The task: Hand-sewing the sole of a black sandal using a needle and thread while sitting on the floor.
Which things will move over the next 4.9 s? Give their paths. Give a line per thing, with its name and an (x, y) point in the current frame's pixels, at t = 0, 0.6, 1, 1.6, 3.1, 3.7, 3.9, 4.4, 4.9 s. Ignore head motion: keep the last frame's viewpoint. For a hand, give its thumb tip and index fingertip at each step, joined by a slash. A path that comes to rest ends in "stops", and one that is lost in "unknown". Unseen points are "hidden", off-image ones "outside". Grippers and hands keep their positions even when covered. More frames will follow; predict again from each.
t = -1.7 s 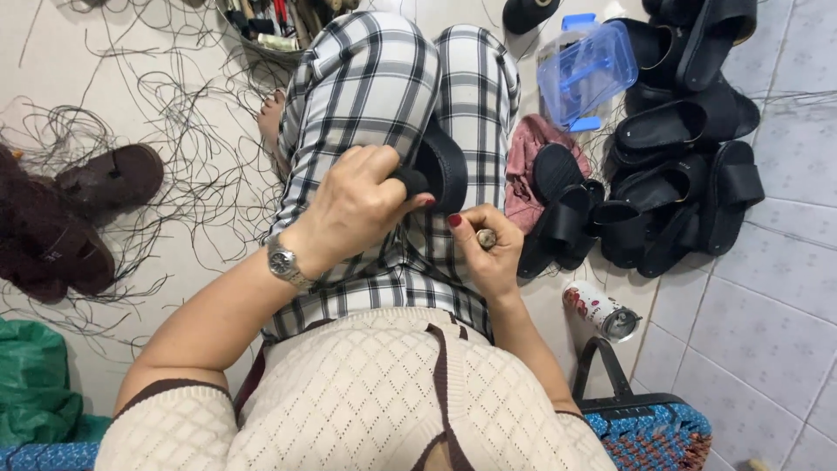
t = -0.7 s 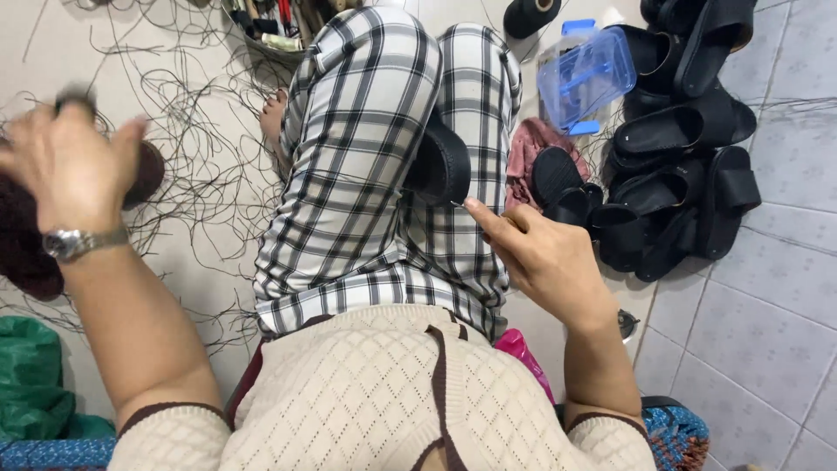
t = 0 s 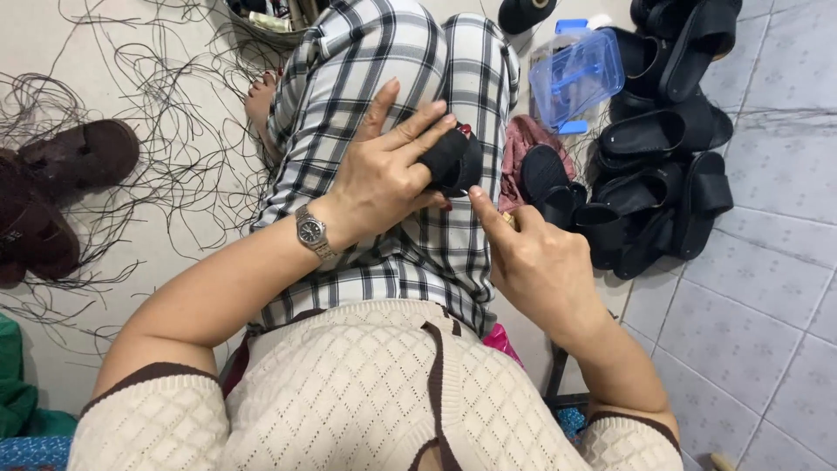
black sandal with stitched sole: (463, 162) (462, 152) (455, 164) (449, 165) (444, 164) (450, 136) (453, 153) stops
wooden-handled sewing awl: (505, 220) (491, 200) (486, 224) (536, 271) (777, 290) (485, 186) (499, 221) (498, 231) (463, 305)
black sewing thread: hidden hidden (441, 257) (470, 233) (355, 157) (426, 202) (449, 216) (451, 210) hidden
left hand: (437, 182)/(434, 168) (439, 178)/(437, 157) (418, 249)/(426, 231) (432, 220)/(439, 197) (162, 49)/(143, 53) (425, 208)/(400, 212) (429, 260)/(407, 260) (441, 187)/(402, 196) (440, 222)/(398, 226)
right hand: (503, 231)/(478, 186) (481, 210)/(468, 182) (479, 228)/(475, 209) (538, 283)/(504, 237) (759, 261)/(794, 263) (453, 169)/(469, 135) (455, 214)/(463, 214) (460, 208)/(458, 220) (439, 304)/(426, 283)

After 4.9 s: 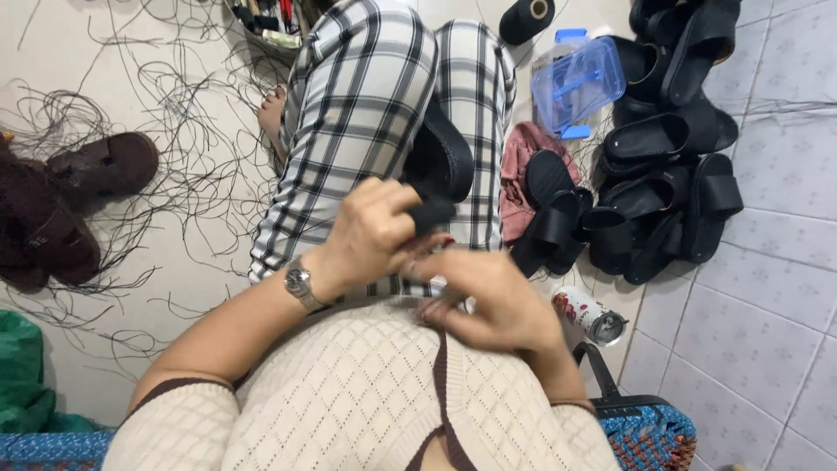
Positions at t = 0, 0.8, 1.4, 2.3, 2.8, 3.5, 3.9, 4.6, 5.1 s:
black sandal with stitched sole: (445, 154) (456, 170) (452, 160) (445, 162) (448, 163) (440, 160) stops
wooden-handled sewing awl: (458, 301) (500, 229) (480, 209) (486, 228) (509, 255) (452, 226) (455, 224) (510, 242) (495, 240)
black sewing thread: hidden hidden hidden (443, 219) (463, 233) (424, 205) (430, 206) (443, 232) (446, 223)
left hand: (435, 223)/(396, 229) (434, 201)/(431, 174) (426, 187)/(426, 168) (423, 229)/(429, 215) (437, 214)/(439, 193) (403, 204)/(402, 212) (416, 203)/(414, 205) (405, 254)/(373, 259) (433, 201)/(392, 209)
right hand: (434, 300)/(421, 281) (497, 239)/(468, 199) (478, 220)/(459, 193) (485, 239)/(466, 215) (466, 256)/(473, 255) (444, 216)/(435, 206) (448, 222)/(437, 207) (483, 223)/(492, 200) (457, 224)/(459, 234)

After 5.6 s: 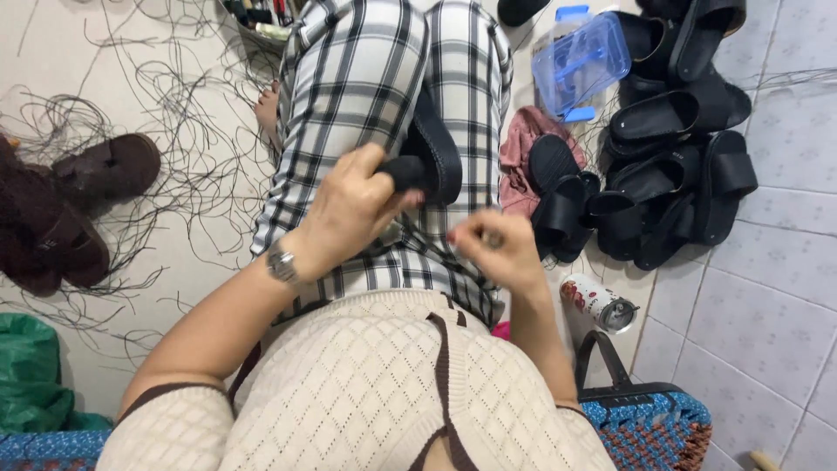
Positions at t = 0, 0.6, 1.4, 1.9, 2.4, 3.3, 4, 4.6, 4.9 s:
black sandal with stitched sole: (435, 149) (435, 149) (448, 152) (440, 150) (436, 144) (446, 148) (435, 144) (435, 144) (423, 111)
wooden-handled sewing awl: (492, 238) (498, 216) (476, 208) (474, 208) (470, 216) (512, 242) (433, 230) (486, 186) (459, 185)
black sewing thread: (438, 220) hidden hidden hidden (434, 207) (467, 227) (415, 227) (425, 217) (430, 213)
left hand: (425, 198)/(386, 199) (282, 137)/(213, 134) (448, 197)/(418, 170) (446, 195)/(410, 168) (416, 216)/(420, 199) (432, 212)/(429, 185) (409, 216)/(413, 213) (431, 214)/(395, 201) (428, 208)/(404, 208)
right hand: (447, 238)/(452, 241) (491, 227)/(465, 193) (479, 214)/(456, 198) (465, 212)/(457, 194) (469, 223)/(465, 211) (477, 243)/(479, 246) (422, 226)/(414, 215) (471, 166)/(482, 123) (437, 160)/(440, 125)

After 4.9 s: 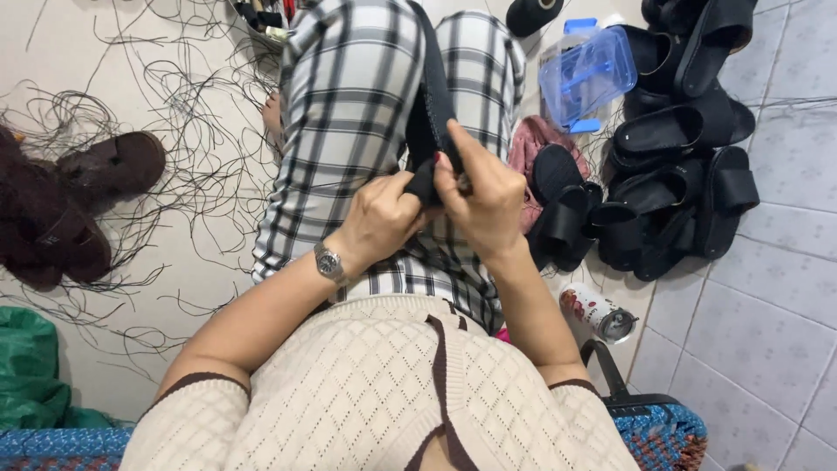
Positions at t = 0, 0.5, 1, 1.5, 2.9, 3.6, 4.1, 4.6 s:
black sandal with stitched sole: (432, 110) (441, 122) stops
wooden-handled sewing awl: (464, 184) (484, 223) (477, 230) (501, 216) (472, 192) (476, 197) (479, 207) (488, 212)
left hand: (432, 207)/(408, 207) (419, 180)/(390, 192) (419, 155)/(399, 174) (185, 83)/(151, 87) (440, 176)/(420, 165) (447, 183)/(425, 149) (419, 223)/(420, 208) (422, 218)/(431, 200)
right hand: (443, 159)/(448, 124) (450, 215)/(453, 224) (444, 223)/(441, 221) (494, 230)/(473, 191) (468, 199)/(465, 178) (480, 202)/(464, 186) (475, 215)/(471, 195) (487, 225)/(468, 199)

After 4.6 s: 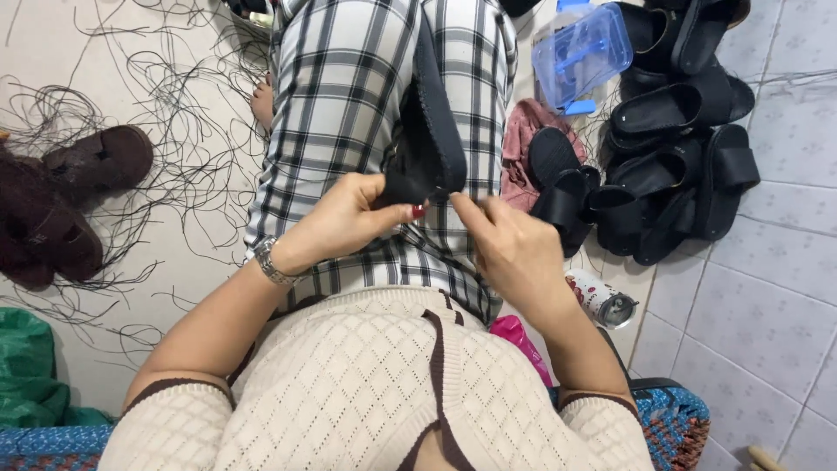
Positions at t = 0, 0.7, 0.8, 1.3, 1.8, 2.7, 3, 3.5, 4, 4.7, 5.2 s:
wooden-handled sewing awl: (479, 209) (502, 234) (519, 229) (429, 226) (667, 234) (477, 227) (476, 224) (482, 218) (488, 211) (474, 208) (462, 201)
black sewing thread: (433, 201) (459, 223) (469, 221) (422, 216) (425, 215) (431, 213) (433, 206) (399, 302) hidden hidden hidden
left hand: (413, 217)/(421, 199) (432, 202)/(432, 182) (436, 201)/(435, 184) (418, 205)/(415, 207) (315, 131)/(293, 134) (423, 189)/(384, 199) (423, 184)/(383, 197) (415, 208)/(386, 213) (353, 163)/(294, 130) (437, 196)/(412, 166) (430, 194)/(408, 157)
right hand: (478, 222)/(458, 196) (472, 240)/(476, 242) (485, 233)/(490, 237) (432, 231)/(425, 219) (647, 199)/(675, 186) (443, 214)/(443, 222) (443, 207)/(443, 217) (436, 320)/(409, 319) (482, 224)/(452, 192) (472, 217)/(446, 198) (454, 206)/(442, 191)

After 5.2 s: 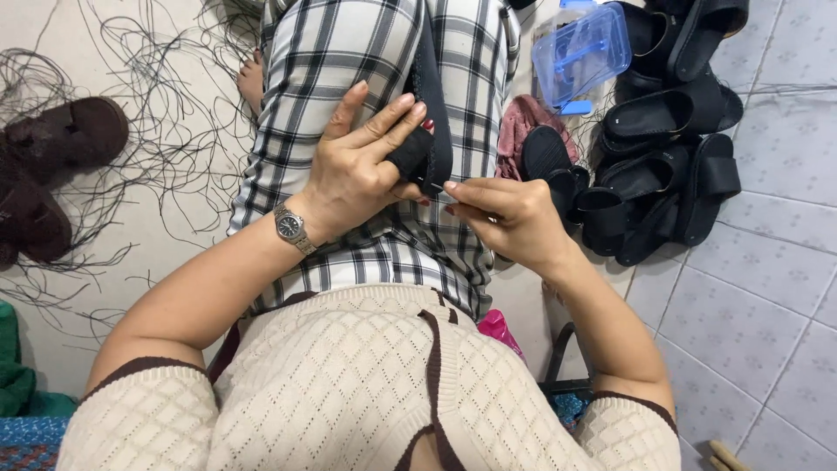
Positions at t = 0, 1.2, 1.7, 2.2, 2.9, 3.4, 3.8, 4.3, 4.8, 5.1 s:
wooden-handled sewing awl: (466, 199) (472, 213) (523, 261) (487, 223) (463, 210) (466, 217) (468, 217) (508, 244) (503, 241) (502, 235)
black sewing thread: hidden (432, 205) (462, 227) hidden hidden (420, 213) (433, 246) (456, 220) (457, 226) (457, 226)
left hand: (433, 190)/(411, 149) (415, 207)/(410, 184) (416, 224)/(424, 198) (426, 232)/(404, 180) (424, 197)/(399, 182) (409, 223)/(392, 229) (414, 242)/(426, 223) (419, 226)/(428, 208) (435, 209)/(433, 180) (425, 210)/(421, 193)
right hand: (457, 203)/(446, 188) (476, 218)/(457, 203) (519, 271)/(493, 227) (477, 235)/(453, 204) (462, 214)/(455, 197) (462, 226)/(463, 210) (467, 219)/(461, 204) (506, 258)/(483, 227) (463, 246)/(468, 243) (471, 241)/(475, 244)

